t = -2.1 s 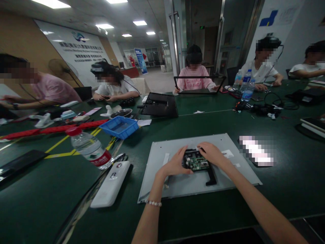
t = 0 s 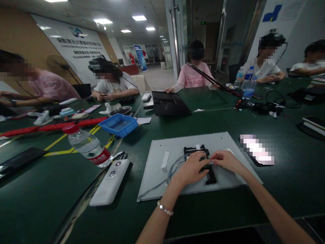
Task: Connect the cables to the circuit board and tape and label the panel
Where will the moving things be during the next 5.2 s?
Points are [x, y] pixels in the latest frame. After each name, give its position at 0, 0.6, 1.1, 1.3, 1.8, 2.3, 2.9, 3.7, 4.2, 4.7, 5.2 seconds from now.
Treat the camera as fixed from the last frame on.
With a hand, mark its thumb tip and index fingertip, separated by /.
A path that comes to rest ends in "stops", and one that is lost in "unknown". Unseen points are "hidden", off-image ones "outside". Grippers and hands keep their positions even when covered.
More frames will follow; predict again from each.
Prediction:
small white tape piece: [198, 146] [198, 146] [197, 146] [197, 140] [195, 141] [195, 141] [195, 141] [195, 141] [210, 142] stops
short white tape strip: [210, 161] hidden hidden hidden hidden [210, 159] [222, 157] [229, 152] [224, 154] [220, 155] hidden
left hand: [208, 172]/[214, 163] [207, 171]/[213, 162] [207, 170]/[208, 163] [207, 169]/[207, 164] [206, 170]/[207, 164] [206, 169]/[208, 162] [206, 169]/[208, 162] [205, 169]/[207, 164] [205, 170]/[208, 163] stops
right hand: [213, 161]/[211, 161] [214, 152]/[210, 150] [200, 149]/[197, 149] [199, 143]/[196, 143] [209, 146]/[203, 145] [213, 162]/[211, 161] [227, 161]/[220, 156] [195, 143]/[194, 138] [216, 146]/[211, 143] [223, 156]/[219, 155] [221, 147]/[217, 143]

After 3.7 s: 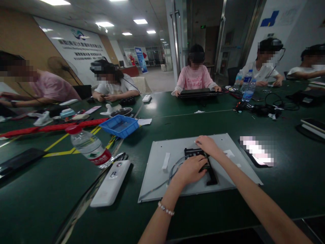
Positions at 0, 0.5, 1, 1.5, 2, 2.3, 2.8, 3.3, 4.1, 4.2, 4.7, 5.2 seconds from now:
long white tape strip: [166, 161] [166, 161] [166, 161] [166, 161] [166, 161] [166, 161] [166, 161] [166, 161] [168, 157] [167, 159] [171, 171] [171, 170]
small white tape piece: [196, 142] [211, 144] stops
short white tape strip: [230, 153] [225, 155] [221, 156] hidden hidden hidden hidden hidden hidden hidden hidden hidden
left hand: [206, 170]/[208, 165] [206, 170]/[209, 164] [206, 170]/[210, 162] [206, 169]/[210, 162] [206, 170]/[210, 163] [206, 170]/[210, 163] [206, 171]/[210, 162] [206, 170]/[209, 163] [168, 157]/[171, 151] [168, 156]/[171, 154] [168, 158]/[168, 159] [166, 163]/[166, 157]
right hand: [195, 144]/[195, 139] [217, 147]/[212, 144] [224, 157]/[219, 156] [221, 148]/[218, 144] [214, 141]/[210, 139] [216, 144]/[209, 141] [222, 146]/[218, 142] [228, 155]/[224, 154] [220, 150]/[218, 150] [219, 150]/[217, 150] [203, 158]/[196, 154] [182, 185]/[175, 179]

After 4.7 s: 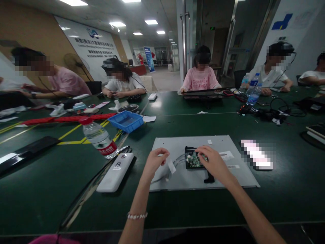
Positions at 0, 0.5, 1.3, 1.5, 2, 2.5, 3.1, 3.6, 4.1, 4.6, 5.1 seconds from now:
long white tape strip: [171, 165] [171, 164] [173, 168] [173, 167] [174, 167] [174, 167] [172, 164] [167, 157] [165, 154] stops
small white tape piece: [210, 142] [210, 142] [209, 142] [208, 141] [201, 140] [202, 140] stops
left hand: [168, 153]/[168, 154] [166, 158]/[167, 153] [174, 170]/[172, 162] [174, 169]/[171, 159] [196, 154]/[195, 139] [184, 151]/[184, 140] [165, 158]/[170, 158] [163, 150]/[166, 148] [195, 167]/[193, 145] [194, 168]/[191, 143] [186, 149]/[185, 136]
right hand: [201, 155]/[195, 151] [180, 179]/[173, 173] [212, 146]/[209, 143] [211, 143]/[210, 144] [205, 142]/[202, 142] [213, 143]/[207, 140] [205, 143]/[203, 143] [222, 150]/[218, 147] [230, 156]/[225, 156] [209, 146]/[205, 141] [208, 139]/[206, 139]

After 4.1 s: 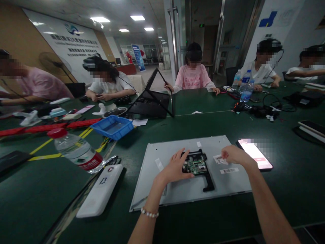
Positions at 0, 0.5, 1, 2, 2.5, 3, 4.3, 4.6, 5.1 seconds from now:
small white tape piece: [199, 144] [199, 144] [202, 143] [206, 142] [197, 146] [187, 150] stops
short white tape strip: hidden hidden hidden hidden hidden hidden [223, 159] [210, 167] [209, 165]
left hand: [193, 177]/[190, 151] [193, 178]/[188, 149] [183, 157]/[180, 142] [155, 158]/[158, 155] [192, 177]/[187, 148] [192, 178]/[187, 149] [200, 168]/[207, 162] [202, 169]/[209, 164] [206, 173]/[209, 170]
right hand: [230, 159]/[224, 160] [207, 150]/[202, 145] [205, 143]/[203, 143] [209, 146]/[206, 142] [203, 144]/[202, 144] [190, 153]/[187, 154] [227, 161]/[224, 160] [213, 166]/[210, 164] [211, 167]/[208, 164]

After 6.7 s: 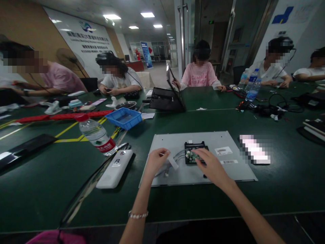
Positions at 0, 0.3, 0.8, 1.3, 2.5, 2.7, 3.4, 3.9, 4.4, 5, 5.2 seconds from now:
long white tape strip: [173, 161] [170, 159] [170, 159] [169, 157] [170, 154] [165, 150] [161, 152] stops
small white tape piece: [190, 142] [190, 142] [190, 142] [190, 142] [190, 142] [190, 142] [189, 141] [206, 135] stops
short white tape strip: hidden hidden hidden hidden [216, 154] [222, 151] [227, 149] stops
left hand: [169, 153]/[170, 154] [168, 158]/[169, 153] [168, 159]/[170, 152] [172, 166]/[175, 162] [170, 160]/[172, 159] [165, 157]/[168, 155] [162, 161]/[164, 159] [163, 160]/[164, 159] [189, 134]/[187, 125] [190, 161]/[190, 139] [190, 161]/[190, 140]
right hand: [198, 160]/[192, 152] [182, 174]/[174, 166] [179, 166]/[177, 166] [180, 175]/[176, 171] [217, 154]/[214, 153] [224, 153]/[222, 152] [189, 143]/[188, 137] [209, 137]/[206, 137] [215, 134]/[212, 133] [209, 137]/[206, 136] [208, 136]/[205, 136]

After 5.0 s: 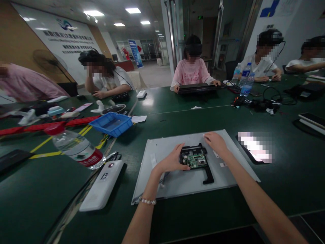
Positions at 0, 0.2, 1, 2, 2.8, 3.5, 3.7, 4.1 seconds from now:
small white tape piece: [204, 136] [204, 136] hidden [185, 145] stops
short white tape strip: [227, 151] [227, 151] [227, 151] hidden [215, 152] [208, 161] stops
left hand: [188, 168]/[186, 143] [188, 168]/[186, 144] [189, 170]/[187, 144] [188, 171]/[184, 141] [201, 166]/[206, 156] [203, 168]/[211, 160] stops
right hand: [207, 139]/[203, 138] [205, 137]/[202, 138] [189, 147]/[186, 148] [209, 145]/[205, 143] [218, 156]/[215, 154] [210, 160]/[209, 160] [210, 160]/[208, 159] [212, 157]/[210, 156]

